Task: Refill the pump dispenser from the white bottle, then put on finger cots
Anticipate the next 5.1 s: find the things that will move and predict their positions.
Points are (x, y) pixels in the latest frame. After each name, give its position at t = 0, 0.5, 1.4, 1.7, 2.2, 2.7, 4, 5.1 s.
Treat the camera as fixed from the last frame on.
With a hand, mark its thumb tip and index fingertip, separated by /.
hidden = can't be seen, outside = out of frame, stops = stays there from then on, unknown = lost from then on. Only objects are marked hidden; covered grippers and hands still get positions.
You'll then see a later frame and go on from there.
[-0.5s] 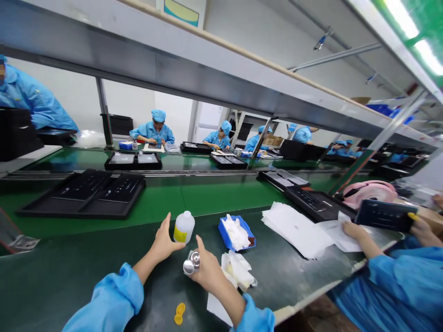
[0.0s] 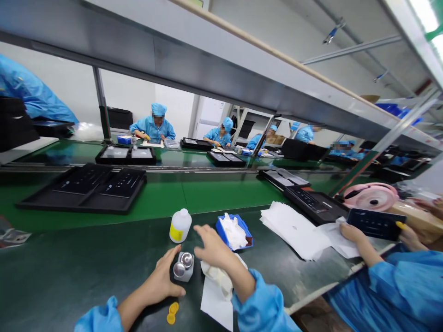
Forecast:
white bottle with yellow label: (180, 226) (162, 228) (143, 268) (144, 275) (144, 273) (149, 265) (158, 252) (156, 248)
left hand: (176, 291)/(177, 248) (176, 236)/(160, 212) (147, 283)/(143, 248) (147, 293)/(148, 255) unknown
right hand: (195, 251)/(192, 229) (163, 217)/(170, 214) (151, 262)/(154, 251) (150, 267)/(153, 256) (154, 264)/(154, 254) (147, 264)/(161, 244) (169, 239)/(170, 229) (179, 269)/(183, 262)

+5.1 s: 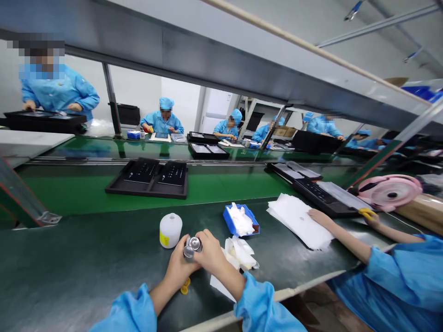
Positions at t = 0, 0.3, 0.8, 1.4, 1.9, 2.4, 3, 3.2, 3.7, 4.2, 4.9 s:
metal pump top with hinged lid: (193, 244) (196, 249) (194, 246) (195, 246) (194, 245) (197, 241) (199, 235) (201, 234) (202, 233) stops
left hand: (199, 262)/(190, 238) (196, 262)/(196, 247) (195, 262)/(197, 241) (195, 263)/(195, 239) (195, 262)/(196, 237) (198, 264)/(190, 236) (176, 237)/(159, 209) (175, 236)/(163, 211) (164, 245)/(175, 224) (162, 238)/(181, 225) (165, 233)/(185, 224)
right hand: (191, 251)/(195, 244) (193, 257)/(192, 247) (194, 260)/(199, 230) (194, 259)/(207, 228) (194, 256)/(203, 226) (197, 249)/(207, 223) (198, 243)/(209, 221) (198, 240)/(210, 220) (199, 239)/(211, 220) stops

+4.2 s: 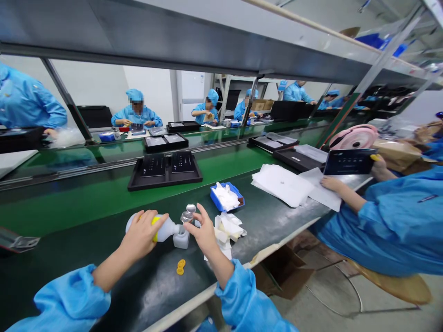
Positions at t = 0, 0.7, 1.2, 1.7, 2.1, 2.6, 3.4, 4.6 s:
white bottle with yellow label: (154, 227) (153, 224) (153, 222) (154, 221) (153, 220) (155, 215) (156, 212) (156, 211)
left hand: (150, 232)/(167, 216) (150, 227)/(171, 214) (153, 226)/(172, 213) (155, 223)/(173, 213) (162, 221)/(174, 213) (169, 217)/(176, 212) (173, 218)/(177, 211) (174, 219)/(178, 211)

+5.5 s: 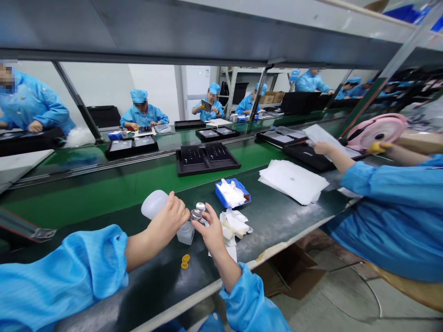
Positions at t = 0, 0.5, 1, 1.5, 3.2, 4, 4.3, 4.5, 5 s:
white bottle with yellow label: (160, 207) (158, 216) (152, 223) (146, 221) stops
metal pump top with hinged lid: (197, 215) (195, 216) (188, 222) (188, 226) (191, 227) (190, 227) (190, 225) (190, 226) hidden
left hand: (177, 215)/(182, 207) (166, 219)/(178, 210) (159, 227)/(147, 209) (155, 231)/(133, 222) (193, 241)/(177, 214) stops
right hand: (193, 221)/(205, 204) (193, 221)/(205, 204) (189, 228)/(198, 205) (189, 233)/(197, 208) stops

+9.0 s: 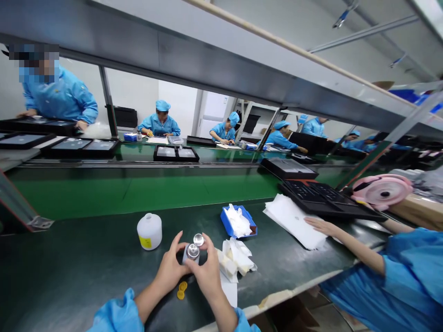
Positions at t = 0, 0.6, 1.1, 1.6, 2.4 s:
small translucent dispenser bottle: (190, 257) (189, 258) (189, 257) (189, 258) (218, 225)
metal pump top with hinged lid: (193, 251) (193, 252) (192, 251) (191, 252) (219, 216)
left hand: (192, 267)/(181, 232) (190, 267)/(181, 233) (194, 268)/(181, 232) (193, 266)/(180, 231) (164, 242)/(136, 218)
right hand: (192, 261)/(202, 235) (192, 264)/(205, 232) (191, 263)/(200, 234) (190, 263)/(198, 235) (218, 221)/(226, 205)

